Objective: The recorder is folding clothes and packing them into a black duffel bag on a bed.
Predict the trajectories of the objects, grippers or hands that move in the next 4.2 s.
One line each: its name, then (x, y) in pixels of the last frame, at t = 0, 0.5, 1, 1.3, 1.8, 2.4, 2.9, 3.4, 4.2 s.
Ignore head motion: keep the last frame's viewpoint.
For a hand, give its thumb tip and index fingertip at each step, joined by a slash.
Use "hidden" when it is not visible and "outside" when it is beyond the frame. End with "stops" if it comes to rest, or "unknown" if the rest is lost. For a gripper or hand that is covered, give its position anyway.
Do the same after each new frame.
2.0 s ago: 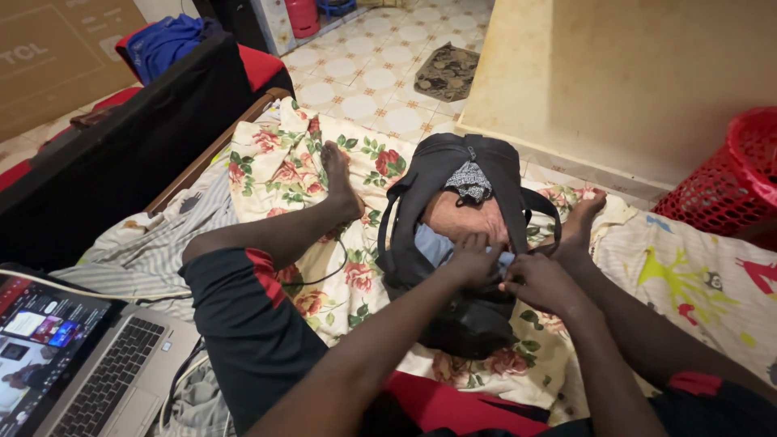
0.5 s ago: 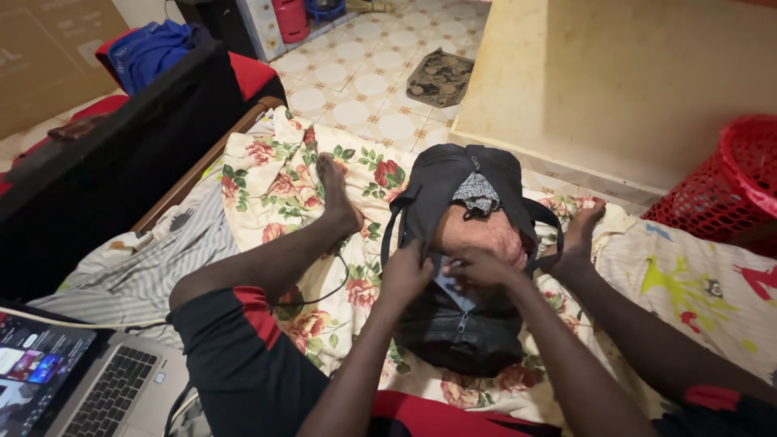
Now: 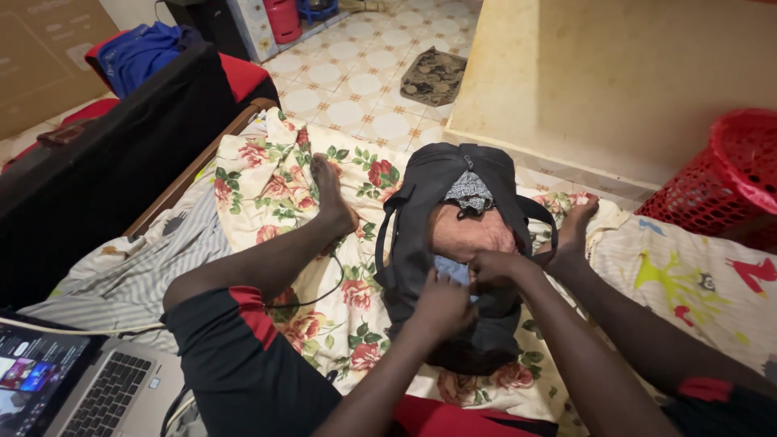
light blue garment: (453, 271) (458, 284) (449, 263) (433, 260) (439, 265) (446, 271) (454, 280) (453, 272) (457, 283)
left hand: (475, 304)/(465, 289) (490, 345)/(479, 321) (472, 294)/(463, 288) (435, 265)/(417, 248) (427, 269)/(415, 254) (427, 262)/(418, 247) (428, 263)/(417, 248) (475, 297)/(464, 288) (485, 335)/(474, 321)
right hand: (475, 287)/(475, 282) (476, 292)/(479, 289) (466, 283)/(461, 272) (441, 274)/(438, 273) (432, 287)/(422, 278) (447, 290)/(461, 279) (474, 305)/(487, 293) (471, 293)/(475, 285) (475, 295)/(478, 285)

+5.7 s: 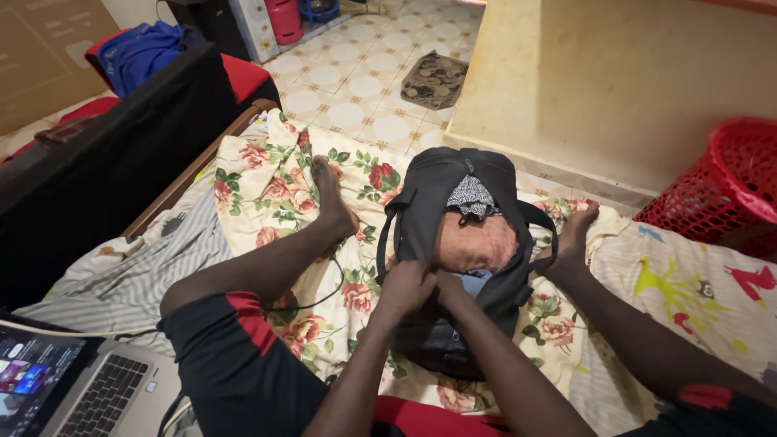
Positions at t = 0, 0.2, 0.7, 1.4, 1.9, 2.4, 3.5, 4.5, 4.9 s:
light blue garment: (474, 282) (480, 279) (468, 292) (454, 278) (453, 279) (450, 280) (467, 286) (455, 279) (453, 276)
left hand: (432, 275)/(421, 275) (434, 268)/(420, 273) (466, 283)/(456, 278) (499, 311)/(491, 294) (508, 315)/(503, 302) (500, 322)/(492, 305) (463, 277)/(453, 269) (448, 336)/(443, 320) (446, 335)/(453, 320)
right hand: (424, 288)/(423, 280) (433, 289)/(431, 283) (475, 292)/(464, 274) (490, 266)/(492, 260) (488, 261)/(486, 256) (463, 267)/(456, 256) (475, 292)/(474, 285) (458, 312)/(452, 310) (450, 299)/(442, 301)

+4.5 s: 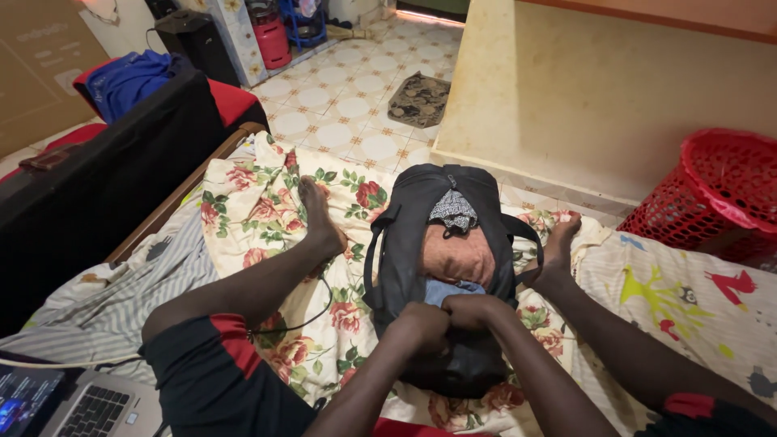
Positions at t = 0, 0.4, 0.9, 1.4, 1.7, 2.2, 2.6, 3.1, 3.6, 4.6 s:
black duffel bag: (446, 279) (445, 279) (443, 277) (443, 278) (439, 279) (442, 280) (442, 281) (443, 280) (441, 283) (463, 268)
light blue garment: (447, 291) (445, 289) (471, 284) (432, 282) (437, 294) (440, 293) (431, 306) (438, 293) (437, 298) (467, 299)
left hand: (441, 350)/(436, 333) (439, 348)/(446, 333) (453, 340)/(450, 329) (455, 340)/(448, 334) (461, 347)/(449, 338) (462, 348)/(456, 339) (466, 346)/(456, 342) (467, 346)/(454, 338) (461, 348)/(454, 343) (648, 360)/(654, 335)
right hand: (451, 325)/(445, 323) (443, 312)/(435, 314) (428, 302)/(424, 303) (436, 303)/(431, 306) (450, 317)/(448, 316) (450, 307)/(447, 308) (428, 292)/(432, 300) (439, 303)/(447, 294) (442, 305)/(449, 301) (664, 355)/(656, 335)

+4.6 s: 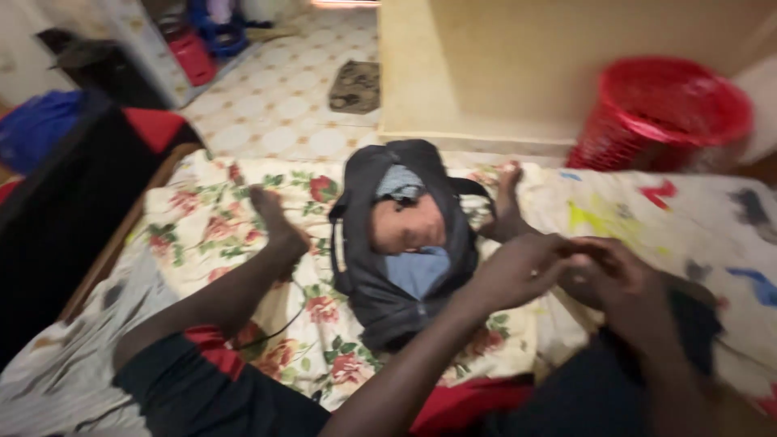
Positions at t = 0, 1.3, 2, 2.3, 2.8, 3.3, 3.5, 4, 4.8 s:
navy garment with white stripes: hidden outside outside outside outside outside outside (501, 200) (520, 233)
left hand: (567, 270)/(570, 248) outside outside outside outside outside (774, 372)/(748, 294) (442, 192)/(422, 174) (456, 237)/(480, 240)
right hand: (582, 263)/(575, 248) outside outside outside outside outside outside (549, 178)/(552, 146) (578, 203)/(570, 178)

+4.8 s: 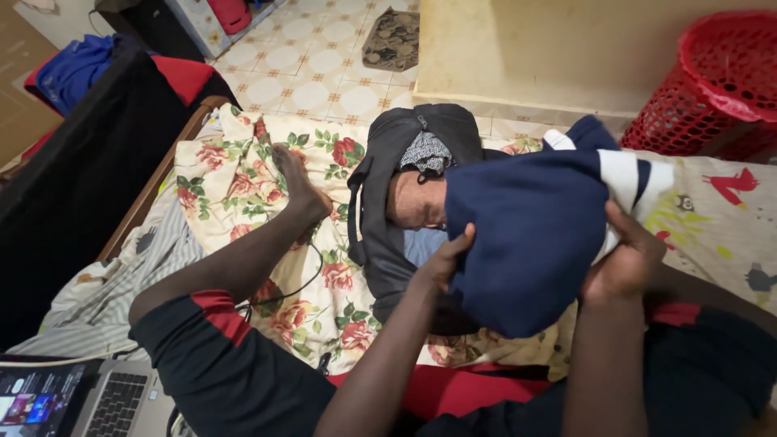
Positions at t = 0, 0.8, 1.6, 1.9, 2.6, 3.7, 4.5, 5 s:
navy garment with white stripes: (540, 233) (463, 268) (541, 220) (516, 226) (495, 157) (435, 224) (420, 232) (410, 222)
left hand: (468, 226)/(497, 231) (476, 206)/(492, 200) (512, 235)/(482, 190) (497, 235)/(489, 194) (455, 264)/(440, 263) (416, 244)/(409, 253) (387, 238)/(361, 209) (390, 238)/(370, 222)
right hand: (615, 206)/(610, 174) (494, 260)/(501, 215) (558, 212)/(572, 192) (541, 218)/(540, 194) (506, 160)/(520, 136) (434, 229)/(440, 211) (400, 238)/(416, 223) (408, 242)/(419, 216)

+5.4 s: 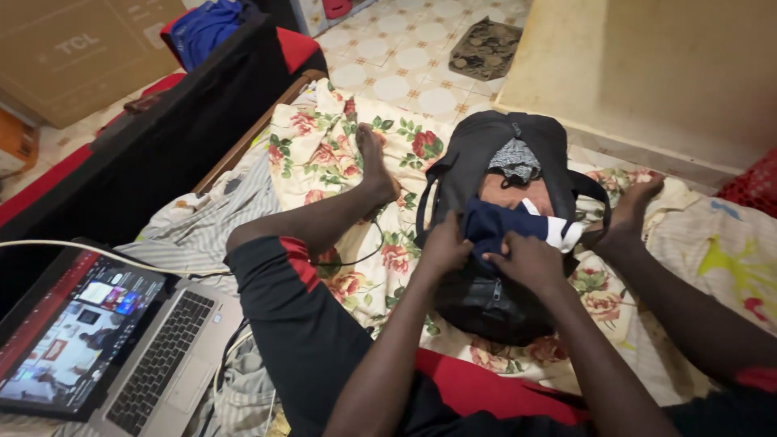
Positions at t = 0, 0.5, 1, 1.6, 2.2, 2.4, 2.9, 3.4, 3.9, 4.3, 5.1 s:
navy garment with white stripes: (510, 233) (511, 229) (518, 226) (520, 221) (506, 216) (507, 218) (501, 219) (523, 221) (528, 225) (527, 224) (509, 230)
left hand: (470, 243)/(457, 223) (472, 249)/(466, 217) (471, 225)/(457, 210) (466, 218)/(459, 213) (530, 242)/(541, 217) (533, 247)/(549, 219) (538, 238)/(544, 225) (476, 212)/(458, 202) (474, 219)/(471, 215) (476, 223)/(473, 215) (476, 229)/(471, 208)
right hand: (486, 257)/(510, 252) (487, 235)/(497, 224) (478, 217)/(487, 200) (468, 223)/(474, 204) (534, 248)/(537, 239) (541, 268)/(544, 259) (550, 272)/(551, 268) (484, 252)/(476, 214) (472, 238)/(472, 217) (474, 231)/(478, 211) (519, 266)/(533, 247)

